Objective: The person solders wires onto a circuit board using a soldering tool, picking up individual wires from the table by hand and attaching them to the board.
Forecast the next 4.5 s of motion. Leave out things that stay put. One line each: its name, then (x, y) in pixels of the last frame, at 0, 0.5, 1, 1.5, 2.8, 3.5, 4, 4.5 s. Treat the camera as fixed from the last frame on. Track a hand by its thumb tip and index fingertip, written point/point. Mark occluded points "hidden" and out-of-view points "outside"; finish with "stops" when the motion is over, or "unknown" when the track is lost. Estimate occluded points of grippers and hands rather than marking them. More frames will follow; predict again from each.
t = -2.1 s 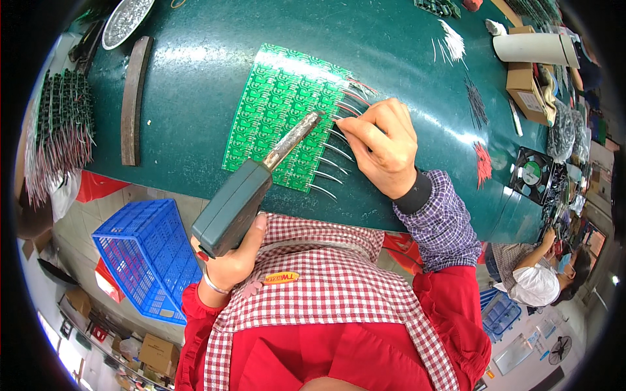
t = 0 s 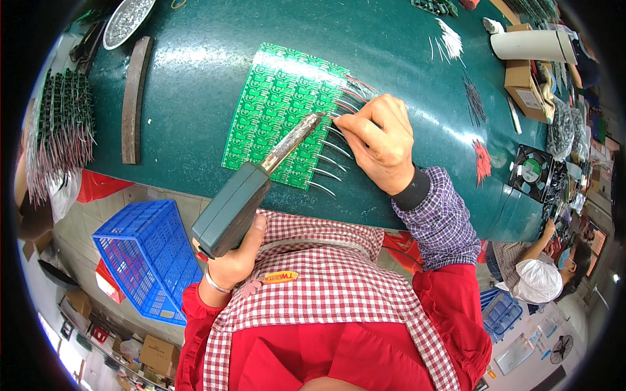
dark green soldering gun: (245, 194) (241, 195) (244, 201) (247, 202) (244, 203) (243, 204) (240, 205) (222, 204)
short red wires: (335, 115) (336, 116) (332, 131) hidden (330, 129) (330, 130) (330, 130) (342, 129)
left hand: (257, 221)/(251, 205) (256, 223)/(247, 202) (257, 229)/(249, 209) (261, 231)/(253, 213) (258, 230)/(252, 215) (257, 233)/(250, 215) (256, 229)/(248, 210) (246, 224)/(232, 200)

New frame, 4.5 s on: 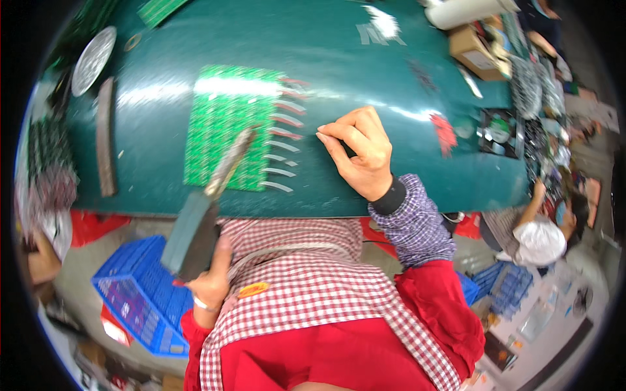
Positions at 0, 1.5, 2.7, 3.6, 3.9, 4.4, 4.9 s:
dark green soldering gun: (196, 223) (187, 193) (187, 195) (187, 215) (191, 225) (208, 228) (214, 225)
small bunch of red wires: hidden (429, 123) (425, 111) (339, 126) (277, 139) (279, 145) (279, 145)
left hand: (221, 239)/(205, 217) (205, 209)/(196, 195) (210, 216)/(199, 198) (211, 242)/(192, 212) (220, 249)/(203, 226) (227, 248)/(218, 236) (231, 247)/(223, 236)
right hand: (327, 133)/(330, 130) (429, 134)/(435, 136) (420, 131)/(420, 132) (348, 129)/(345, 125) (286, 145)/(281, 141) (291, 150)/(286, 146) (289, 152)/(286, 147)

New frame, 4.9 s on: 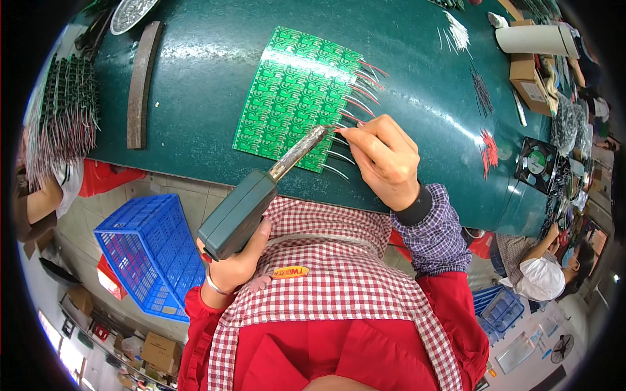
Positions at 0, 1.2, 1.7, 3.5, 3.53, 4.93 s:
small bunch of red wires: (339, 129) hidden (339, 128) (334, 140) stops

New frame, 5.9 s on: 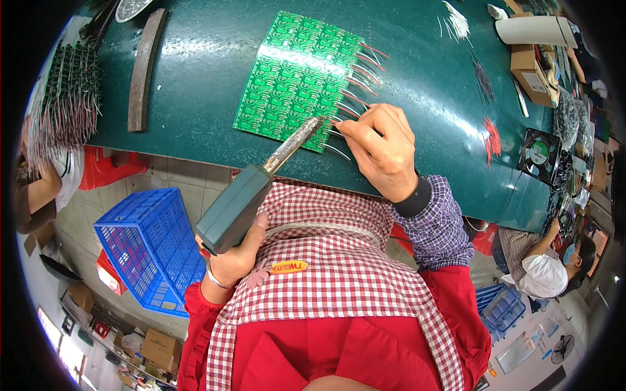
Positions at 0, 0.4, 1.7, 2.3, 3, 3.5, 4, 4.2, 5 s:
dark green soldering gun: (246, 195) (239, 197) hidden (232, 205) (244, 205) (239, 210) (239, 213) (238, 216) (243, 216)
small bunch of red wires: (335, 122) (335, 122) (338, 125) (332, 136) (331, 136) (331, 136) (331, 140) (328, 149) (327, 149)
right hand: (342, 131)/(342, 127) (342, 132)/(343, 127) (346, 132)/(347, 125) (343, 141)/(342, 137) (341, 141)/(341, 138) (341, 141)/(341, 138) (342, 145)/(343, 141) (339, 151)/(339, 149) (337, 150)/(338, 150)

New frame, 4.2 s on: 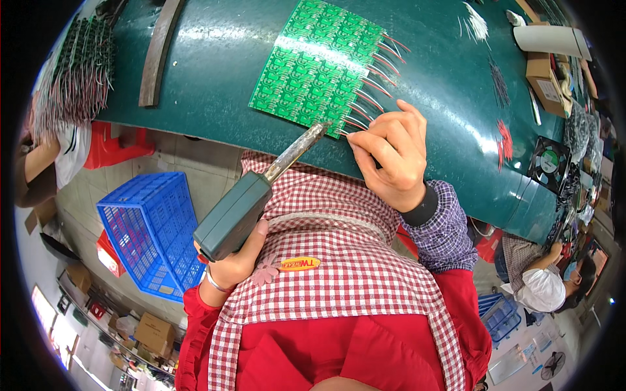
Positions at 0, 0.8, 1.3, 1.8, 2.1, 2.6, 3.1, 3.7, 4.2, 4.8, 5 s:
dark green soldering gun: (245, 201) (250, 201) (245, 204) (233, 199) (220, 179) (225, 149) (242, 137) (228, 119) (231, 112) (232, 115) (230, 121)
small bunch of white wires: hidden hidden hidden hidden (469, 31) (469, 31) (473, 31) (473, 38) (474, 39) (462, 36) (443, 34)
left hand: (263, 226)/(254, 209) (266, 230)/(258, 215) (265, 230)/(255, 214) (257, 223)/(247, 200) (243, 197)/(230, 173) (249, 171)/(232, 144) (262, 162)/(250, 129) (259, 145)/(240, 116) (258, 139)/(243, 112) (260, 144)/(240, 112) (258, 150)/(235, 117)
right hand: (353, 141)/(354, 138) (352, 141)/(353, 139) (352, 140)/(353, 139) (350, 142)/(353, 140) (362, 138)/(368, 132) (460, 33)/(471, 30) (470, 38)/(475, 38) (477, 46)/(479, 42) (477, 47)/(478, 42) (475, 44)/(471, 44) (458, 40)/(459, 43)

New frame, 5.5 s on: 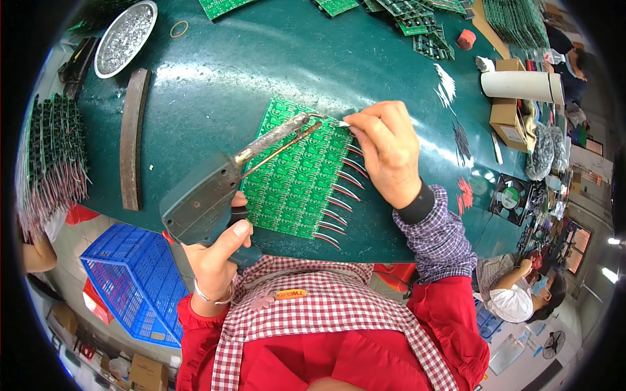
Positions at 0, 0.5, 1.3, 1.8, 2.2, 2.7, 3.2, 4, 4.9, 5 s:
dark green soldering gun: (210, 189) (240, 197) (250, 199) (240, 203) (239, 204) (238, 210) (243, 212) (239, 214) (248, 211) (247, 210)
small bunch of white wires: (342, 124) (335, 128) (333, 130) (333, 130) (332, 130) (328, 142) stops
left hand: (240, 225)/(221, 186) (257, 227)/(245, 203) (262, 228)/(254, 211) (256, 230)/(246, 213) (256, 231)/(244, 208) (256, 236)/(244, 217) (257, 239)/(248, 220) (254, 239)/(243, 222) (261, 239)/(251, 224) (259, 238)/(249, 224)
right hand: (355, 129)/(352, 120) (349, 141)/(342, 129) (347, 142)/(340, 131) (348, 142)/(338, 129) (347, 142)/(340, 129) (342, 154)/(336, 143) stops

